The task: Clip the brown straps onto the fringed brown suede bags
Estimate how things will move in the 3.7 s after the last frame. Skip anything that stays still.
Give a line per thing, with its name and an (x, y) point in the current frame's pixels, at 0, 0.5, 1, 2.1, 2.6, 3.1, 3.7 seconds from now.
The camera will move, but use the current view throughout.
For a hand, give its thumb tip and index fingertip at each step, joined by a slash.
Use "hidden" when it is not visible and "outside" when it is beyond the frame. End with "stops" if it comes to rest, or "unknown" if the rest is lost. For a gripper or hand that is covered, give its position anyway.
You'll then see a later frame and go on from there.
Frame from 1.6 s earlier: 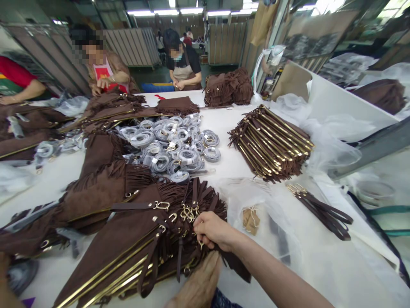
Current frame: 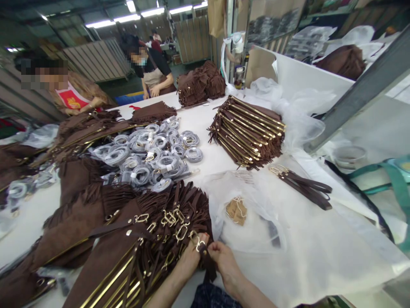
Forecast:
brown wrist strap with gold clasp: hidden hidden hidden hidden (311, 187) (294, 242) (218, 256)
left hand: (208, 235)/(210, 243) (208, 241)/(211, 240) (206, 254)/(211, 247) unknown
right hand: (206, 251)/(209, 252) (214, 248)/(212, 243) (210, 250)/(211, 250) (260, 208)/(255, 213) (277, 174)/(275, 175) (279, 207)/(274, 214) (222, 263)/(216, 261)

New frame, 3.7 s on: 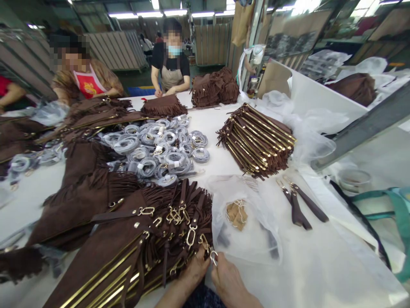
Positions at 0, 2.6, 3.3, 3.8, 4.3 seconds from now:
brown wrist strap with gold clasp: (215, 259) (231, 290) (218, 264) (213, 259) (212, 256)
right hand: (219, 267)/(213, 264) (205, 258)/(209, 261) (213, 265)/(213, 265) (214, 265)/(207, 260) (215, 261)/(210, 259)

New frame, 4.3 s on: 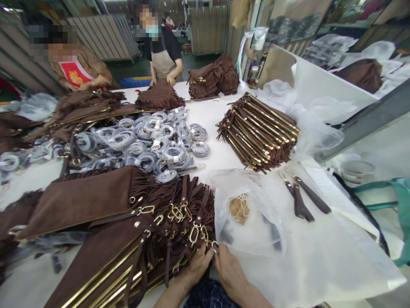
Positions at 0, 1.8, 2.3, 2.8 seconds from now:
brown wrist strap with gold clasp: (215, 250) (247, 296) (244, 284) (236, 271)
right hand: (218, 255)/(213, 253) (217, 251)/(218, 256) (206, 243)/(204, 240) (208, 225)/(208, 225)

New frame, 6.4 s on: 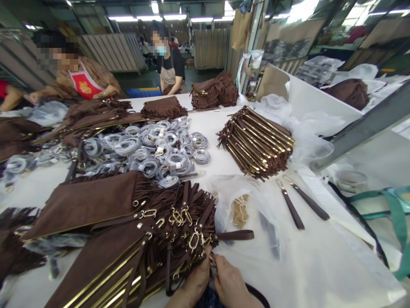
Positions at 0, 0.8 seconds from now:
brown wrist strap with gold clasp: (255, 293) (233, 294)
left hand: (212, 253)/(214, 247) (213, 265)/(217, 266)
right hand: (222, 278)/(211, 263) (216, 276)/(216, 279)

